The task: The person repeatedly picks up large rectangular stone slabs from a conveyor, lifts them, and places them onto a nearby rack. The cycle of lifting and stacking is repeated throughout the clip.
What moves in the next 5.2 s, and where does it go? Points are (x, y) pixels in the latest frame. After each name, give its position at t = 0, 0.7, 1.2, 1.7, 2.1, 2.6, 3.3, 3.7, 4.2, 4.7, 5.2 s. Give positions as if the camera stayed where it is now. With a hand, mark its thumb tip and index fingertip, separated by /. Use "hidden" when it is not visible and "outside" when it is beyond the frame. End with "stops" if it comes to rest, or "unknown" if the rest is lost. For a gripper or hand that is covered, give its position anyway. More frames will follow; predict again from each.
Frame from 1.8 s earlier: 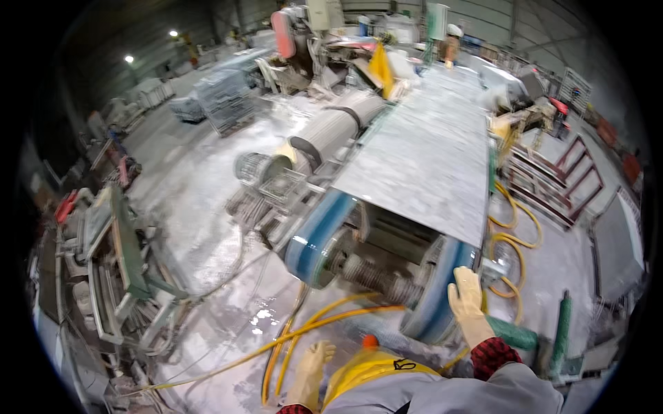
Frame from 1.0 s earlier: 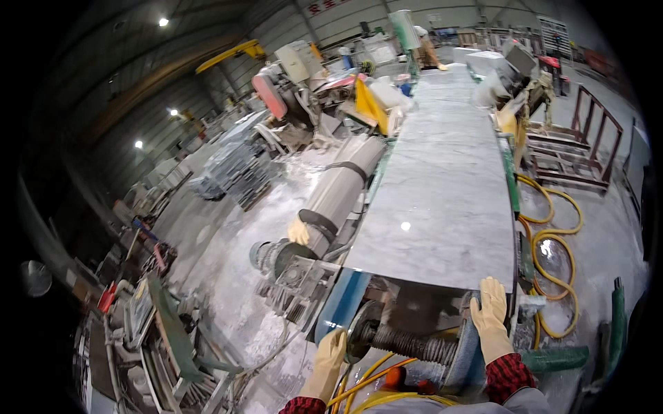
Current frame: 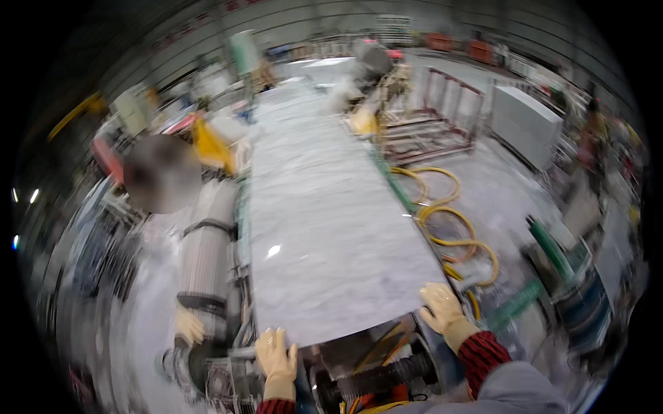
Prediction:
white-grey rectangular marble slab: (343, 290) (344, 278) (341, 286) (338, 288) (339, 285) (336, 285) (337, 287) (336, 290) (344, 302) stops
left hand: (294, 348)/(280, 332) (286, 349)/(274, 334) (282, 351)/(273, 335) (281, 355)/(272, 339) (271, 354)/(268, 338) (271, 354)/(267, 339) (273, 356)/(271, 340) (270, 357)/(266, 342) (292, 362)/(278, 347) stops
right hand: (422, 310)/(421, 293) (416, 315)/(415, 294) (422, 316)/(421, 294) (423, 317)/(422, 296) (421, 320)/(421, 299) (423, 320)/(423, 299) (424, 322)/(424, 302) (423, 323)/(424, 302) (429, 325)/(428, 305) stops

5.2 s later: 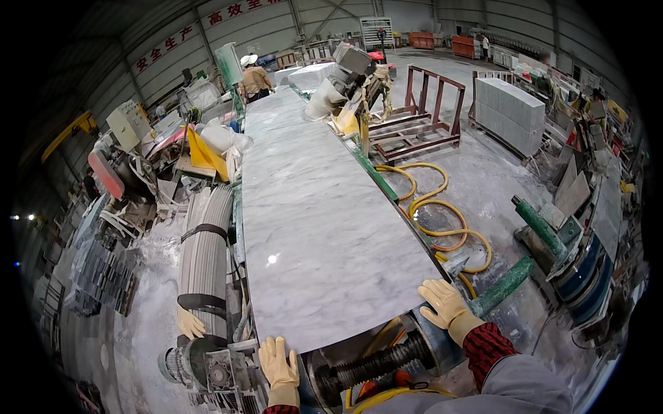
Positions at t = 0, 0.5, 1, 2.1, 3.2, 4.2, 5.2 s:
white-grey rectangular marble slab: (338, 289) (339, 291) (338, 293) (340, 295) (338, 301) (346, 309) (345, 298)

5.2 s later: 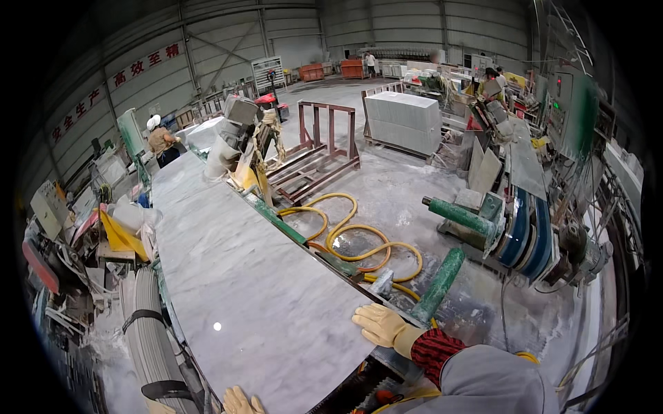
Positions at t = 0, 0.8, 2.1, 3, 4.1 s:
white-grey rectangular marble slab: (287, 349) (289, 351) (292, 362) (295, 363) (295, 367)
right hand: (365, 331)/(356, 318) (367, 333)/(359, 320) (373, 334)/(365, 323) (373, 337)/(366, 325) (376, 339)/(370, 327)

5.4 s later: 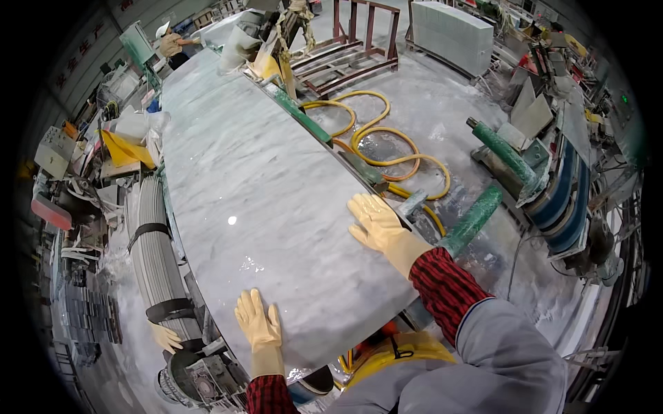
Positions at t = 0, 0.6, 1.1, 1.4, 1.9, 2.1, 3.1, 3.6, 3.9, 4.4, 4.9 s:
white-grey rectangular marble slab: (314, 287) (314, 302) (321, 308) (323, 318) (349, 345) (353, 335) (526, 236) (561, 231) (571, 218) (577, 189) (582, 172)
left hand: (272, 307)/(254, 291) (272, 302)/(254, 286) (316, 344)/(301, 326) (318, 348)/(303, 330) (313, 343)/(300, 320) (299, 311)/(283, 300) (435, 256)/(418, 260) (519, 222)/(511, 228) (531, 210)/(520, 215) (532, 210)/(523, 219) (531, 198)/(526, 208)
right hand: (354, 230)/(354, 204) (393, 273)/(396, 249) (360, 338)/(357, 335) (342, 319)/(342, 322) (372, 358)/(371, 368) (369, 358)/(372, 367) (517, 274)/(509, 266) (560, 250)/(558, 243) (571, 254)/(572, 237) (551, 271)/(545, 274) (562, 246)/(553, 252)

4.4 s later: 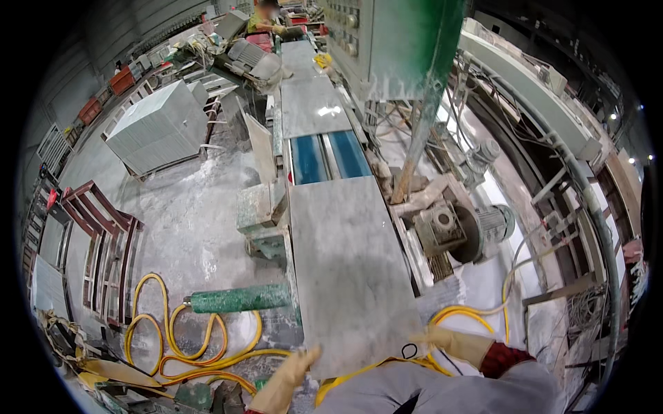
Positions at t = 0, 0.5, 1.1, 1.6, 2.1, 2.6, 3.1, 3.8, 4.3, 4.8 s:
white-grey rectangular marble slab: (350, 267) (342, 215) (340, 209) (333, 196) (333, 187) (329, 185) (329, 185) (329, 185) hidden hidden
left hand: (317, 348)/(321, 350) (308, 320)/(316, 326) (314, 306)/(323, 312) (310, 285)/(319, 291) (309, 269)/(317, 274) (316, 267)/(329, 277) outside outside outside outside
right hand: (411, 338)/(408, 336) (401, 298)/(398, 309) (390, 284)/(379, 304) (387, 264)/(377, 278) (384, 250)/(374, 262) (374, 243)/(367, 256) (296, 325)/(309, 345) outside outside outside

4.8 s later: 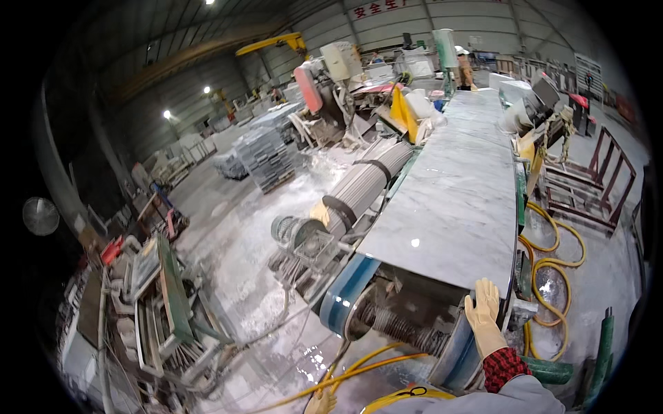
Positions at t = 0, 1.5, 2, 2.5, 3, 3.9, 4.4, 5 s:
left hand: (325, 386)/(331, 387) (377, 269)/(377, 255) (374, 268)/(374, 255) (373, 270)/(373, 258) (370, 273)/(371, 258) (367, 274)/(368, 260) stops
right hand: (469, 298)/(478, 282) (483, 302)/(491, 289) (481, 302)/(487, 289) (484, 306)/(492, 292) (482, 307)/(490, 292) (480, 309)/(489, 295) stops

